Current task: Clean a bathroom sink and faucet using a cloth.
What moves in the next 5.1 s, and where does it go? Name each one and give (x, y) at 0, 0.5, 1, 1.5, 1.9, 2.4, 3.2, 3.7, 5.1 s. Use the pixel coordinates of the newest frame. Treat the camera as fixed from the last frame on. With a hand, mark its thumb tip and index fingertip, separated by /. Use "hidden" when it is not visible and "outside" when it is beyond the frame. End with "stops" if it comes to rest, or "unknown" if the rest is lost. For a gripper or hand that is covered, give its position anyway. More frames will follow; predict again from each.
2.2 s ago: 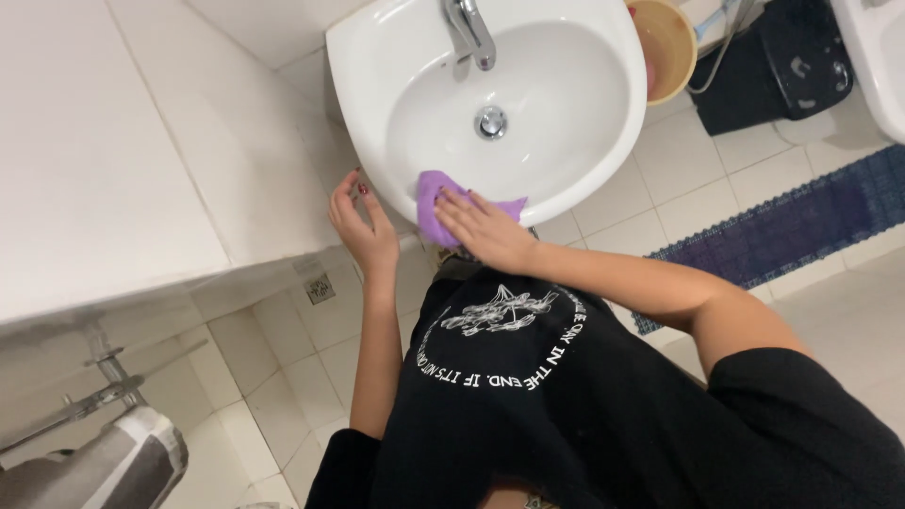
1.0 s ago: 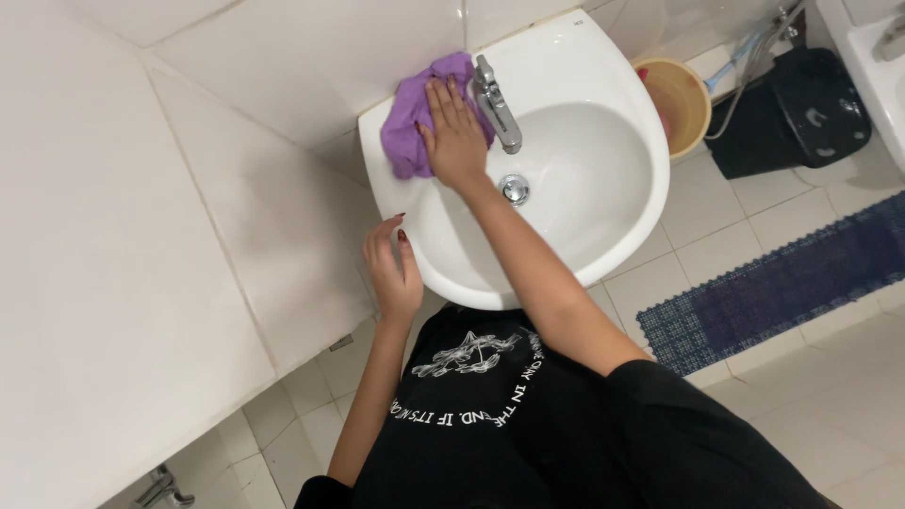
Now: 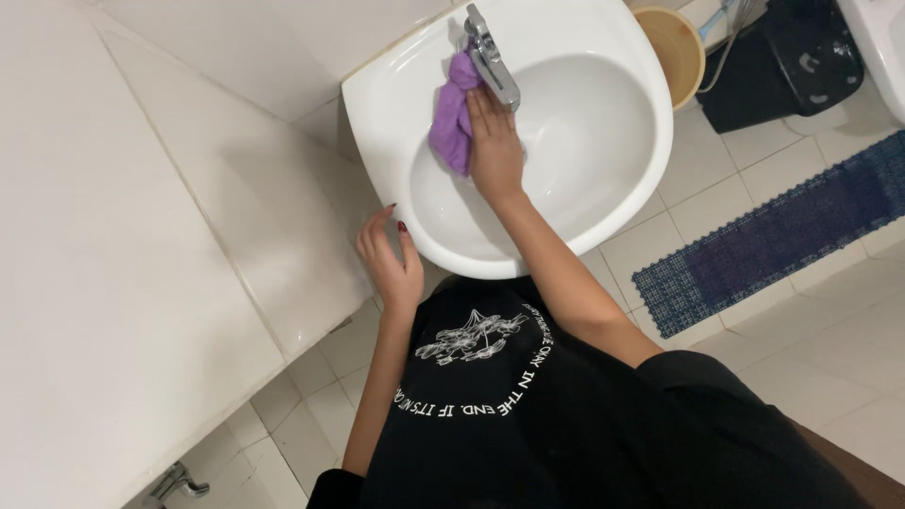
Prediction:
purple cloth: (455, 116) (567, 102) (550, 24) (495, 30) (619, 30) (564, 131) (527, 143) (518, 144) (533, 129)
chrome faucet lever handle: (479, 31) (479, 31) (479, 31) (479, 31) (479, 31) (479, 31) (521, 60) (542, 39) (557, 16)
left hand: (405, 229)/(391, 210) (432, 193)/(389, 167) (439, 185)/(392, 164) (440, 186)/(393, 163) (429, 183)/(385, 160) (431, 185)/(388, 163) (517, 60)/(512, 32) (562, 46)/(524, 29) (508, 111)/(506, 115)
right hand: (481, 127)/(470, 90) (579, 114)/(574, 102) (554, 46)/(554, 9) (513, 45)/(494, 40) (620, 50)/(623, 13) (575, 146)/(555, 121) (534, 132)/(529, 129) (529, 123)/(521, 124) (553, 102)/(545, 103)

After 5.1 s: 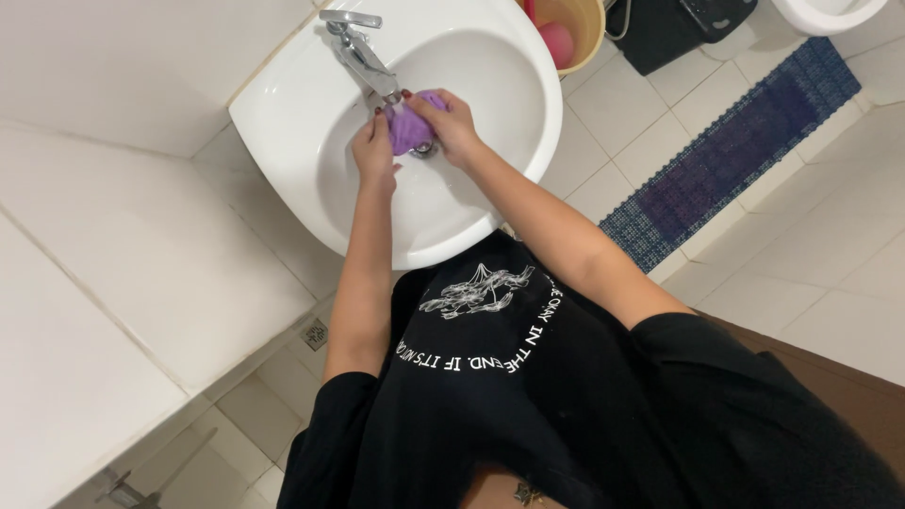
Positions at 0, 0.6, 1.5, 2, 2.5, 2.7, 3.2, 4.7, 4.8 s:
purple cloth: (413, 124) (409, 133) (403, 147) (400, 120) (398, 131) (388, 129) (398, 121) (408, 144) (421, 134)
left hand: (382, 112)/(388, 116) (365, 103)/(394, 101) (470, 175)/(449, 172) (429, 166)/(411, 152) (375, 115)/(363, 121) (360, 102)/(355, 105) (368, 101)/(362, 115) (385, 157)/(368, 156) (402, 166)/(388, 162)
right hand: (418, 94)/(414, 97) (393, 138)/(401, 128) (349, 119)/(392, 138) (380, 116)/(377, 110) (424, 105)/(413, 88) (405, 112)/(399, 93) (433, 43)/(437, 61) (426, 116)/(439, 115) (425, 175)/(426, 157)

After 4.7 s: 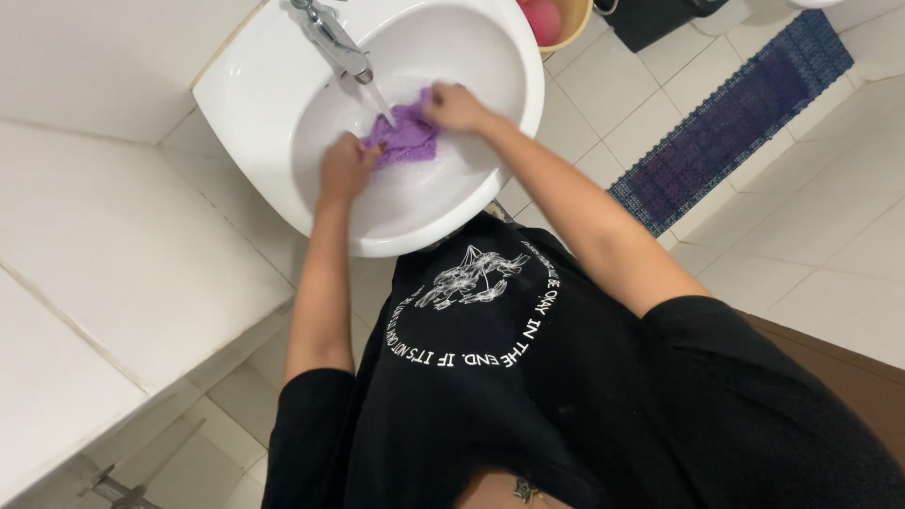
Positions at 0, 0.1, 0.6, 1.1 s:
purple cloth: (403, 136) (415, 125) (424, 138) (388, 96)
left hand: (380, 150)/(362, 150) (398, 159)/(383, 155) (404, 166)/(391, 166) (361, 111)/(344, 82)
right hand: (421, 107)/(434, 105) (421, 167)/(422, 148) (420, 169)/(416, 140) (368, 95)/(349, 75)

